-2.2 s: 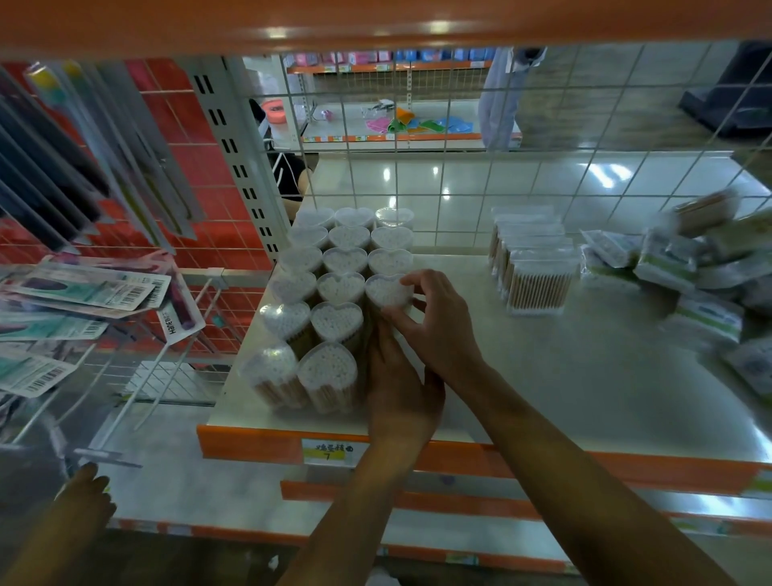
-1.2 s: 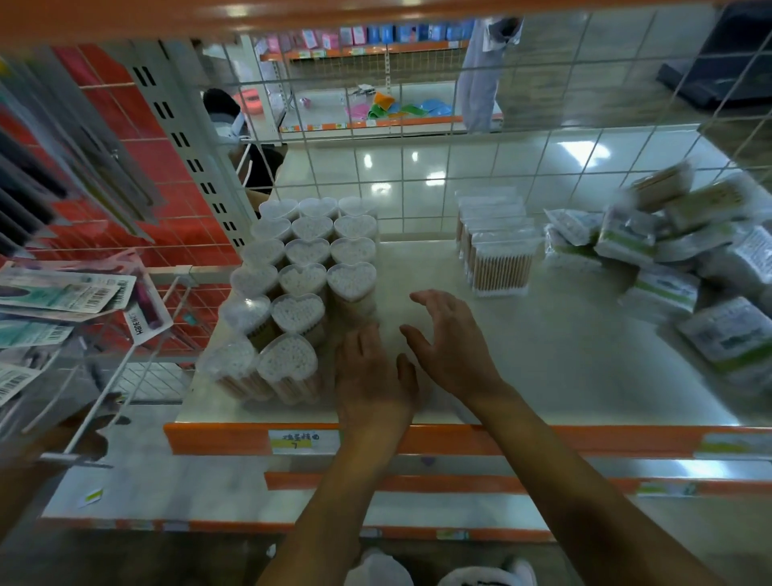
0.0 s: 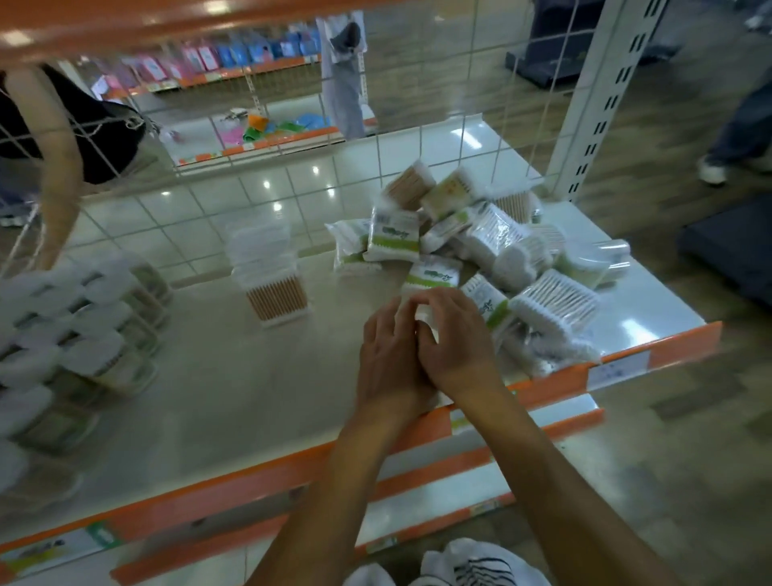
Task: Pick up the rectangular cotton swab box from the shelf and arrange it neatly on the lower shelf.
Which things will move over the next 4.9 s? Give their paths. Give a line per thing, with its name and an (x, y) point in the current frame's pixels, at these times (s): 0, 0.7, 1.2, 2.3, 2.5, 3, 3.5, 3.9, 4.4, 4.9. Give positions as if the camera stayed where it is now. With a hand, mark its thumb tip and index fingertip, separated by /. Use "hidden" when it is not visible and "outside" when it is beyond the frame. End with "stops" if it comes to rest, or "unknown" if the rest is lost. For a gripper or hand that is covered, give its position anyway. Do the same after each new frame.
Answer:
rectangular cotton swab pack: (478, 307) (471, 311) (428, 332) (316, 318) (293, 316) (275, 306) stops
left hand: (442, 357)/(417, 300) (481, 346)/(469, 307) (423, 353)/(412, 313) (305, 331)/(295, 319) (286, 328)/(276, 318) (272, 320)/(252, 303) (275, 321)/(249, 306) (290, 329)/(262, 322) (381, 325)/(361, 295) (432, 332)/(414, 297)
right hand: (423, 316)/(413, 301) (482, 320)/(457, 303) (453, 339)/(427, 290) (338, 329)/(336, 298) (305, 331)/(303, 297) (277, 327)/(283, 284) (282, 326)/(289, 283) (315, 322)/(330, 282) (387, 317)/(390, 281) (495, 257)/(498, 227)

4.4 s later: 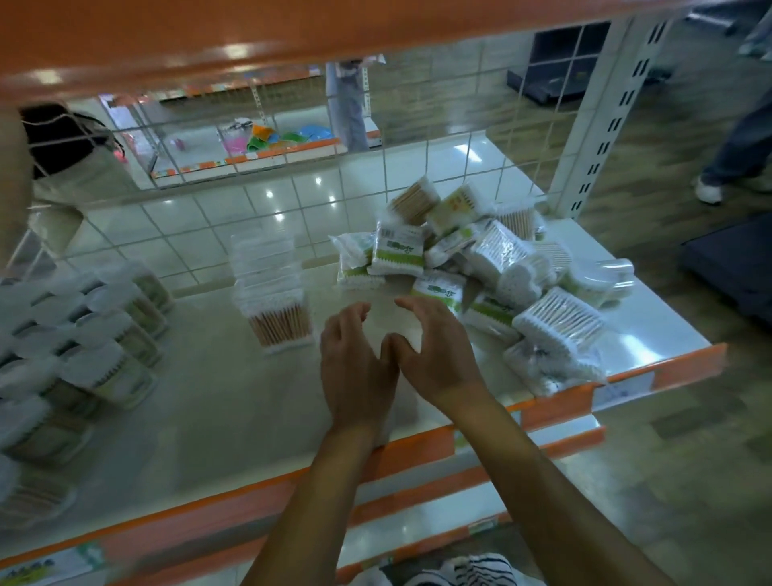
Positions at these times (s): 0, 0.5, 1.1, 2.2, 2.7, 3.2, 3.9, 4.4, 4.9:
heart-shaped cotton swab container: (526, 280) (527, 278) (528, 275) (383, 333) (289, 371) (214, 399) (145, 411) (109, 416) (97, 409)
left hand: (385, 340)/(366, 309) (437, 348)/(419, 313) (463, 357)/(447, 316) (384, 358)/(367, 323) (272, 369)/(270, 356) (218, 401)/(192, 389) (108, 444)/(82, 419) (87, 463)/(88, 430) (78, 470)/(86, 427)
right hand: (392, 332)/(396, 295) (501, 275)/(504, 245) (512, 275)/(518, 276) (390, 374)/(393, 292) (316, 399)/(321, 354) (242, 436)/(232, 388) (134, 460)/(164, 418) (76, 447)/(131, 398) (109, 430)/(120, 385)

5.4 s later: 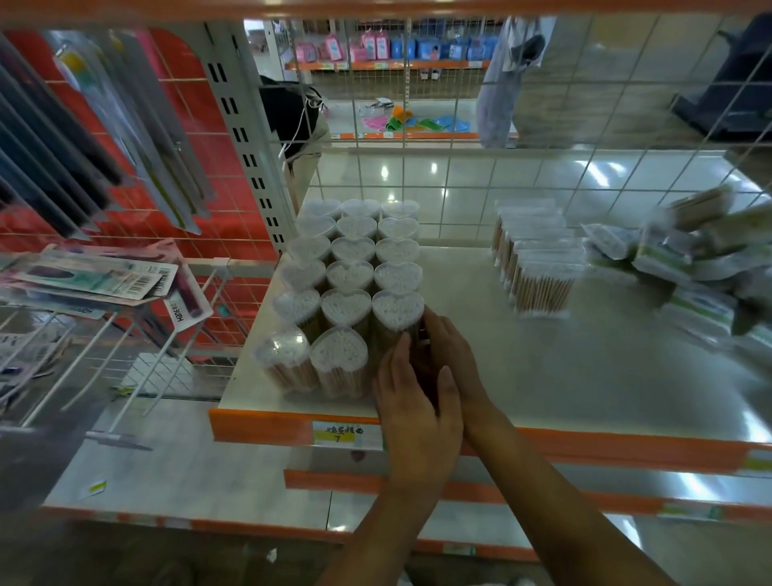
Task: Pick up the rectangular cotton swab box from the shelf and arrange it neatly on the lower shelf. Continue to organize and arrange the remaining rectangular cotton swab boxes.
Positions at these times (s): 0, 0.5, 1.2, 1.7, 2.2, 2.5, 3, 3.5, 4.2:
left hand: (448, 363)/(407, 331) (444, 366)/(412, 335) (509, 362)/(481, 334) (617, 347)/(590, 312) (746, 349)/(737, 298) outside outside outside outside
right hand: (398, 336)/(408, 305) (402, 337)/(411, 301) (480, 348)/(488, 309) (614, 355)/(616, 311) outside outside outside outside outside

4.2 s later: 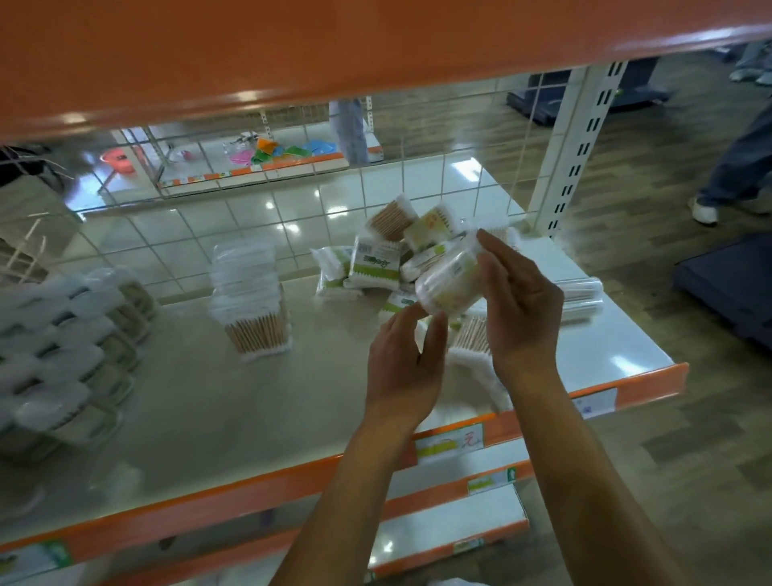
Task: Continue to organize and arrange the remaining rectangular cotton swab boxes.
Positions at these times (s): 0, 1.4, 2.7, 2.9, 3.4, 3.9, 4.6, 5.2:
heart-shaped cotton swab container: (458, 278) (152, 401) (66, 453) (64, 453) (58, 453) (50, 455) (41, 466) (41, 466)
left hand: (442, 310)/(443, 300) (170, 399)/(122, 365) (43, 483)/(34, 453) (40, 485)/(28, 455) (25, 487)/(16, 454) (18, 485)/(10, 455) (210, 408)/(221, 387) (327, 382)/(329, 345)
right hand: (482, 254)/(481, 231) (179, 430)/(176, 400) (62, 476)/(70, 438) (62, 475)/(68, 436) (57, 473)/(65, 436) (53, 476)/(81, 429) (249, 405)/(235, 403) (360, 351)/(365, 321)

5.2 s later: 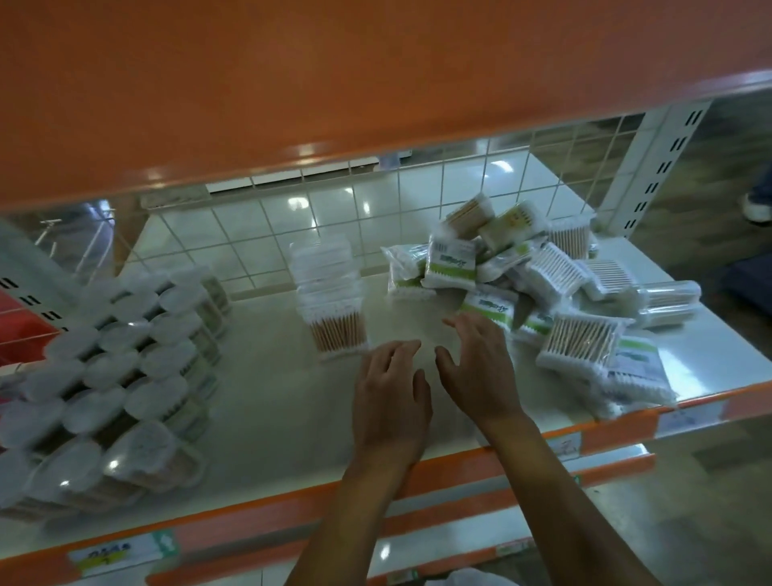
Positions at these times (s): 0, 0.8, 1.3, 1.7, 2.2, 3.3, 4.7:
rectangular cotton swab pack: (489, 308) (484, 308) (454, 335) (449, 327) (436, 346) (355, 339) (343, 336)
rectangular cotton swab pack: (451, 262) (451, 262) (451, 262) (451, 262) (451, 262) (451, 262) (439, 280)
left hand: (415, 382)/(417, 345) (438, 356)/(429, 334) (441, 349)/(423, 360) (452, 343)/(438, 324) (425, 337)/(402, 318) (340, 354)/(329, 327) (347, 349)/(331, 320)
right hand: (444, 351)/(448, 321) (455, 345)/(459, 323) (465, 350)/(450, 338) (459, 345)/(451, 322) (436, 353)/(447, 315) (424, 364)/(428, 327) (431, 293)/(430, 245)

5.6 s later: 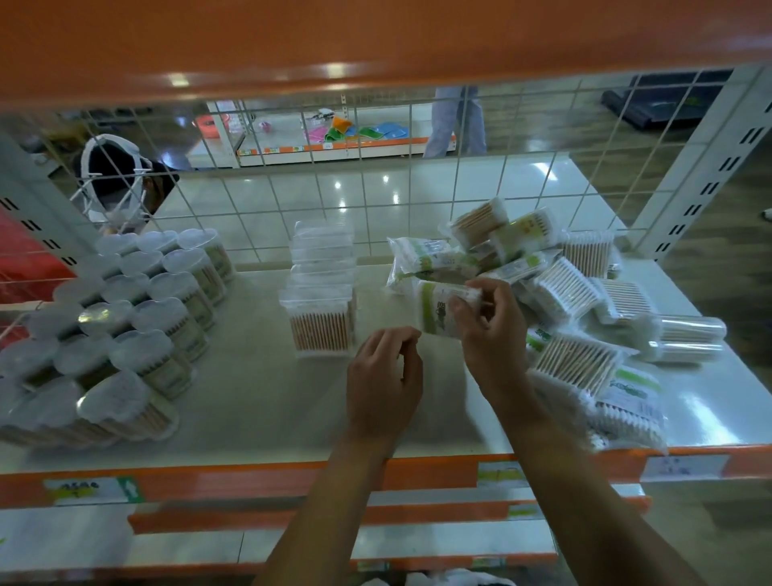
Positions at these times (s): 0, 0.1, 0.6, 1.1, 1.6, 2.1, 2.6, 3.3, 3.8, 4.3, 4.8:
rectangular cotton swab pack: (446, 308) (446, 313) (432, 314) (435, 320) (429, 327) (408, 326) (385, 336) (316, 345) (315, 344) (316, 345) (307, 333)
left hand: (410, 342)/(418, 335) (412, 340)/(418, 334) (411, 338)/(411, 320) (431, 344)/(411, 314) (448, 355)/(425, 310) (415, 338)/(387, 318) (375, 342)/(359, 322) (301, 343)/(295, 324) (337, 351)/(286, 320) (334, 343)/(278, 320) (366, 357)/(339, 318)
right hand: (452, 295)/(466, 286) (456, 298)/(466, 294) (455, 316)/(443, 300) (458, 314)/(421, 303) (442, 320)/(417, 313) (445, 321)/(428, 302) (435, 333)/(420, 311) (432, 337)/(417, 318) (431, 340)/(416, 320) (418, 292)/(423, 274) (391, 272)/(416, 226)

